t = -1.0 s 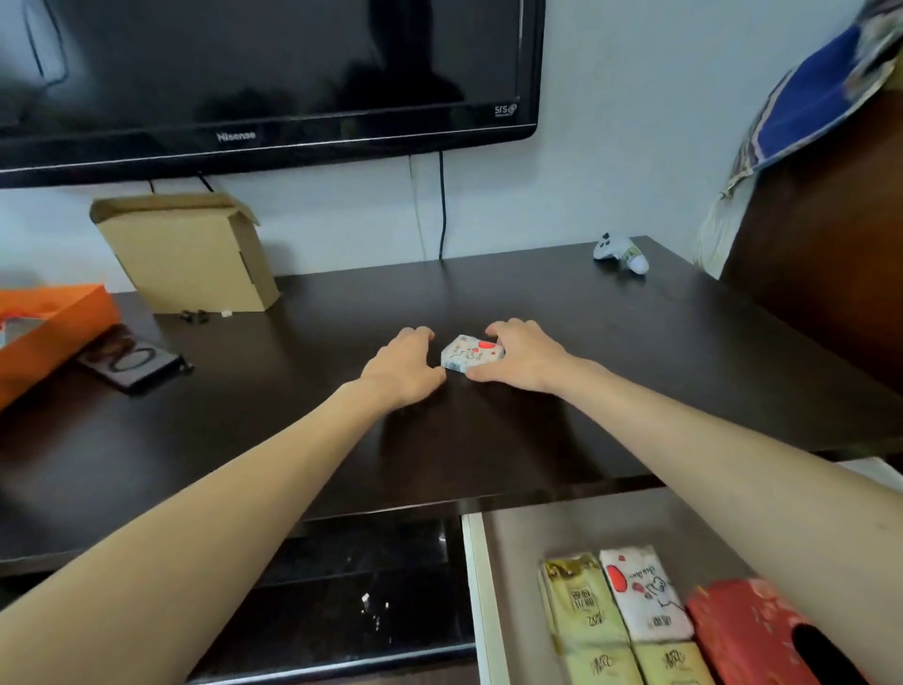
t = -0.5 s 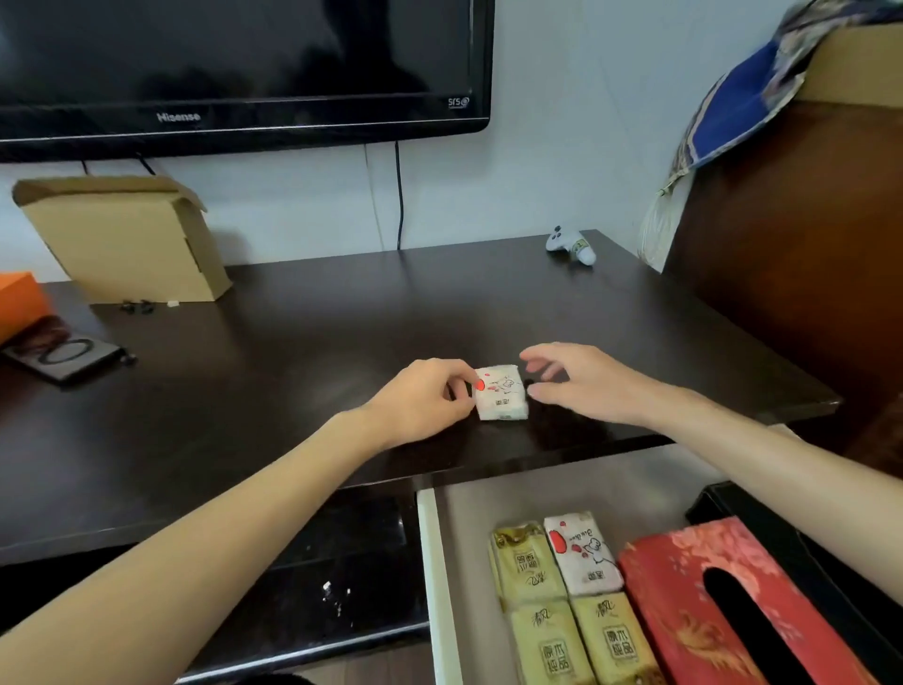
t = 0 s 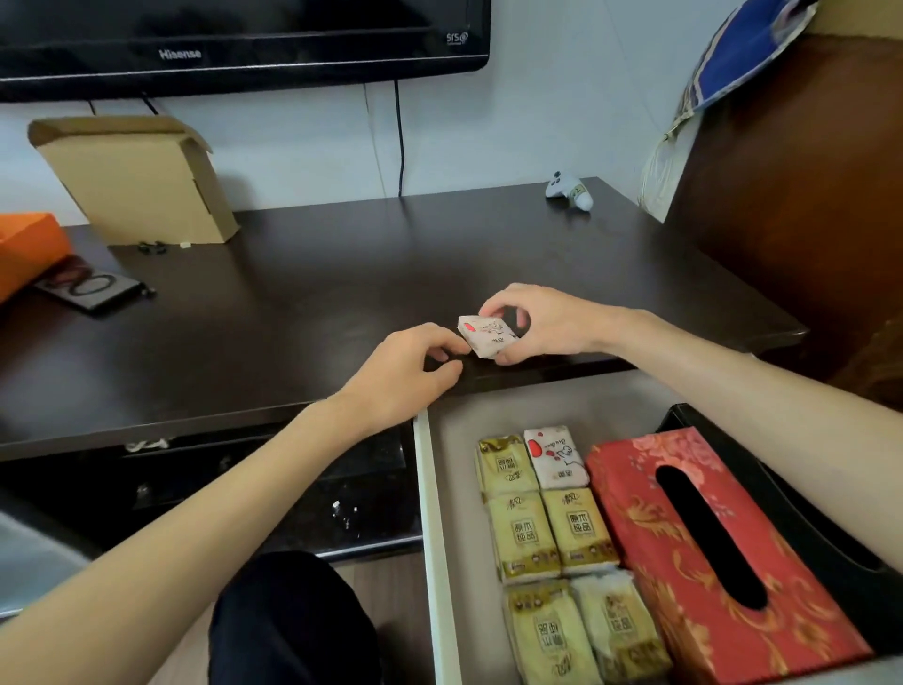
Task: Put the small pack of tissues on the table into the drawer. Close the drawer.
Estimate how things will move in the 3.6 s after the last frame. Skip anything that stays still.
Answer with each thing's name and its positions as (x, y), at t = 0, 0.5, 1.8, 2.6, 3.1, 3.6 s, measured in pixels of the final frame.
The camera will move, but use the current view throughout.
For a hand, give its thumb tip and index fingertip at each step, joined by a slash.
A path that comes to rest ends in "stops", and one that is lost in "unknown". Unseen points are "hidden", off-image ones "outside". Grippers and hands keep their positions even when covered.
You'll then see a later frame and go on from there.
small white tissue pack with red print: (487, 335) (618, 579) (582, 482) (582, 482) (582, 482) hidden
drawer with silver handle strip: (635, 537) (635, 537) (689, 556) (606, 430) (586, 406) (558, 422)
left hand: (455, 366)/(471, 353) outside/(545, 673) outside (472, 510)/(398, 434) (454, 437)/(376, 413) (426, 400)/(398, 403)
right hand: (498, 361)/(481, 318) (619, 611)/(579, 499) outside (765, 468)/(836, 423) (731, 406)/(788, 392) (639, 397)/(670, 362)

